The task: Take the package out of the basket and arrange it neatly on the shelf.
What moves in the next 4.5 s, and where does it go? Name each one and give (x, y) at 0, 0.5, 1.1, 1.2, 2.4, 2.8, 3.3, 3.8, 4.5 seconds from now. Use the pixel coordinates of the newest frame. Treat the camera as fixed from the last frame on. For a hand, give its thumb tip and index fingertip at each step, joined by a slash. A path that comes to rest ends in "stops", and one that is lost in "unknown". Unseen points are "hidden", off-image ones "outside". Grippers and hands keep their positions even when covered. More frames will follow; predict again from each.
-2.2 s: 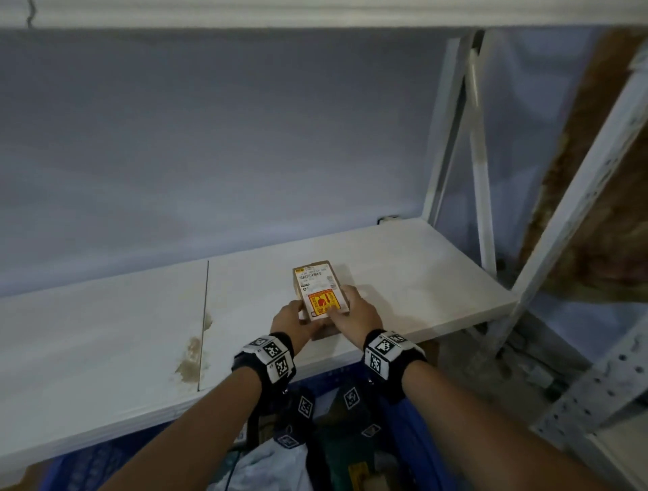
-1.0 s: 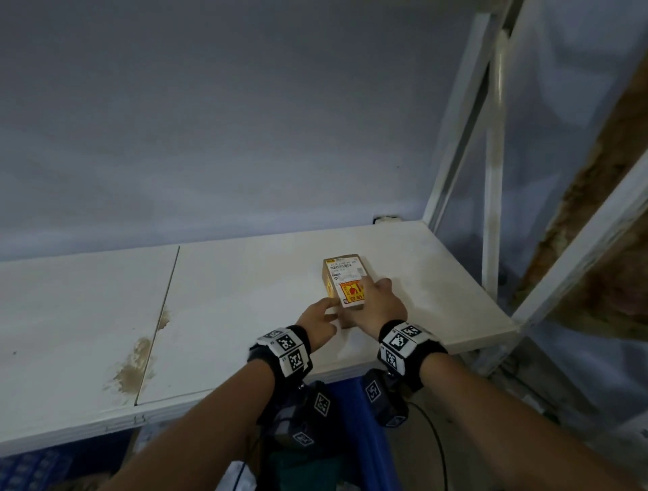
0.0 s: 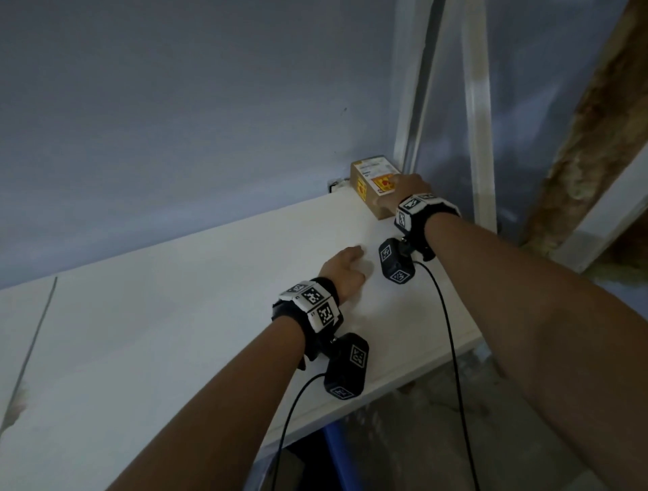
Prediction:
left hand: (360, 270)/(361, 245) (356, 277)/(364, 250) (190, 408)/(210, 376) (106, 474)/(129, 446) outside outside outside outside (116, 347)/(94, 308)
right hand: (372, 200)/(393, 179) (366, 199)/(390, 164) (207, 333)/(218, 298) (133, 405)/(148, 363) outside outside/(157, 489) outside outside (234, 410)/(246, 412)

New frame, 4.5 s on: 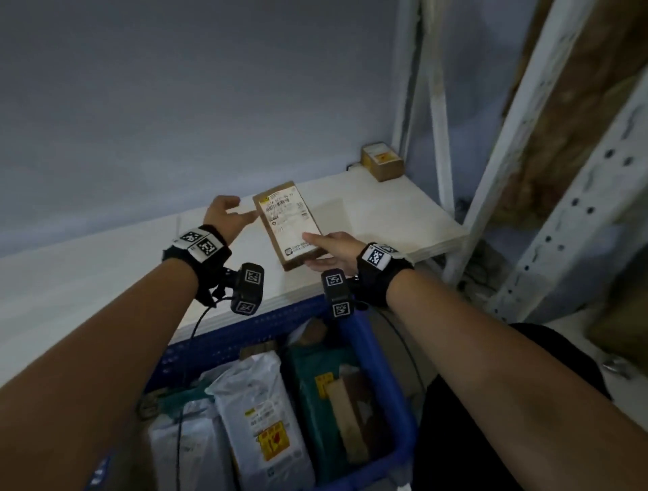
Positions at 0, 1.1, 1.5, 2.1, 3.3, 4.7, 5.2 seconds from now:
cardboard box with white label and handwriting: (289, 225) (408, 182) stops
left hand: (258, 211)/(243, 201) (406, 200)/(399, 193) (413, 206)/(410, 200) (397, 210)/(397, 200) (174, 375)/(175, 377) (143, 456)/(124, 467) outside/(126, 486)
right hand: (304, 237)/(306, 247) (422, 181)/(427, 188) (425, 183)/(426, 183) (421, 181)/(429, 183) (214, 345)/(218, 351) (128, 487)/(136, 473) outside

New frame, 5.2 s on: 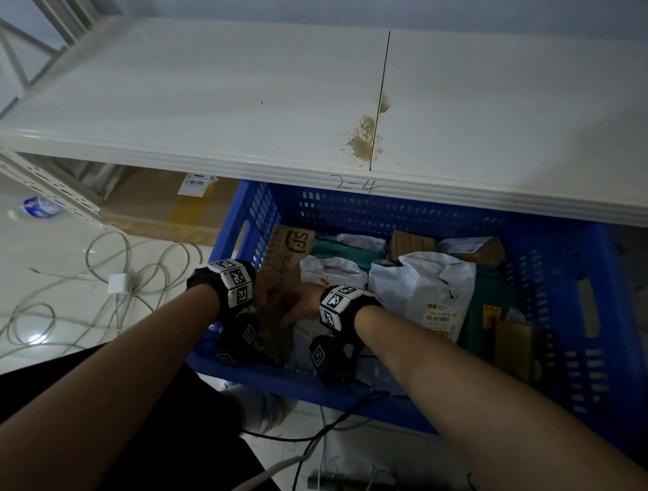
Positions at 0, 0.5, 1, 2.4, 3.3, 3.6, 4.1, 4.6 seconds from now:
taped cardboard box with label and small sticker: (275, 324) (313, 275) (546, 162) outside outside outside outside outside
left hand: (250, 313)/(264, 296) (313, 249)/(306, 230) (522, 103)/(491, 103) outside outside outside outside outside
right hand: (276, 328)/(275, 314) (308, 286)/(305, 265) (502, 180)/(503, 165) outside outside outside outside outside

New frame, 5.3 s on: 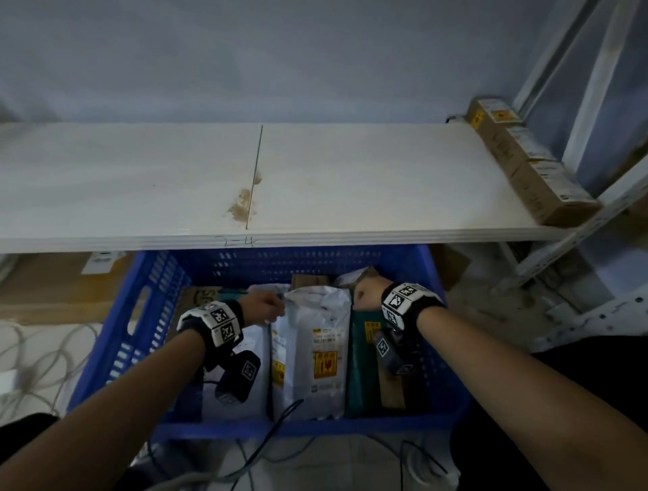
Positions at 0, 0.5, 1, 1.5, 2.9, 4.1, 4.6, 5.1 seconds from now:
brown cardboard box with white label: (395, 380) (390, 372) (388, 355) (348, 222) (421, 171) (464, 116) stops
left hand: (278, 315)/(281, 319) (266, 322)/(271, 322) (271, 310)/(277, 312) (306, 232)/(302, 244) (405, 179)/(402, 179) (460, 142)/(465, 138) (457, 143)/(460, 139) (398, 159)/(399, 148)
right hand: (357, 302)/(362, 311) (381, 346)/(379, 330) (384, 322)/(385, 324) (348, 227)/(349, 189) (451, 168)/(435, 165) (475, 126)/(474, 133) (476, 120)/(482, 117) (432, 145)/(433, 137)

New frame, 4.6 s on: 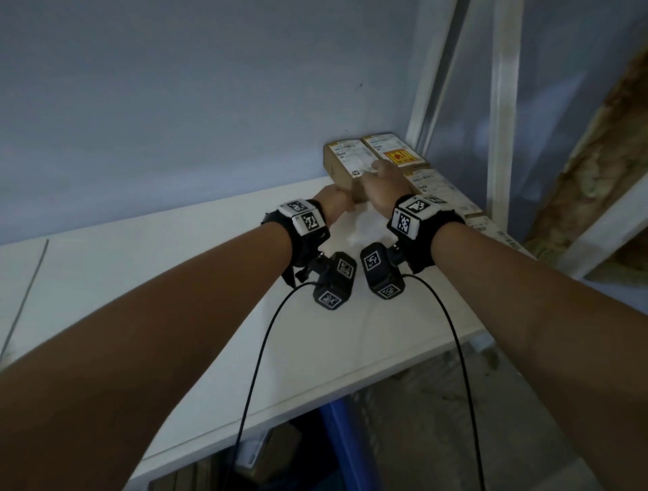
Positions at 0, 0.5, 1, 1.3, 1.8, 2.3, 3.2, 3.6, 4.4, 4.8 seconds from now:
brown cardboard box with white label: (267, 450) (267, 450) (267, 450) (267, 450) (259, 447) (261, 446) (254, 471) outside outside (243, 386)
left hand: (350, 210)/(353, 200) (247, 287)/(251, 259) outside outside (223, 485)/(225, 474) outside/(239, 465) outside outside outside (227, 451)/(212, 390)
right hand: (366, 174)/(373, 166) (300, 248)/(304, 226) outside outside (264, 432)/(281, 396) (260, 445)/(286, 414) (253, 445)/(281, 422) outside/(279, 488) outside (271, 418)/(288, 406)

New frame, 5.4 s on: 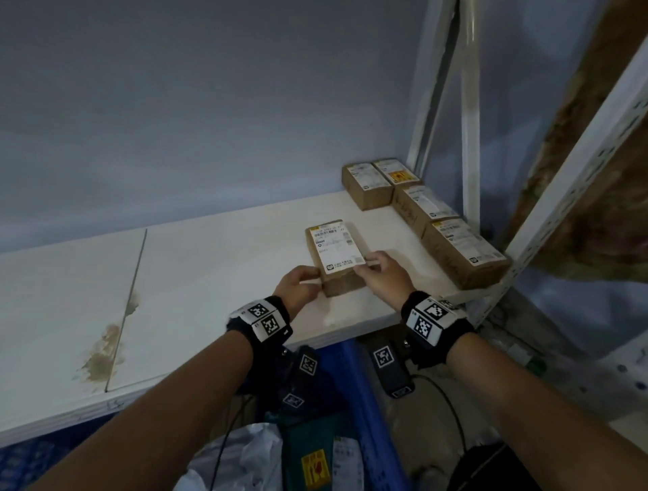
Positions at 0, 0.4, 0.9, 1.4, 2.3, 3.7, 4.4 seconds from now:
brown cardboard box with white label: (337, 256) (378, 227) (391, 212) (392, 213) (393, 210) (393, 210) hidden
dark green plastic mailer: hidden hidden hidden hidden hidden (100, 489) outside
left hand: (320, 292)/(322, 276) (373, 254)/(373, 239) (392, 243)/(395, 229) (362, 267)/(363, 252) (307, 315)/(314, 302) outside outside
right hand: (355, 264)/(362, 258) (394, 226)/(404, 230) (398, 228)/(409, 227) (406, 232)/(421, 222) (380, 261)/(373, 252) (128, 487)/(138, 459) outside

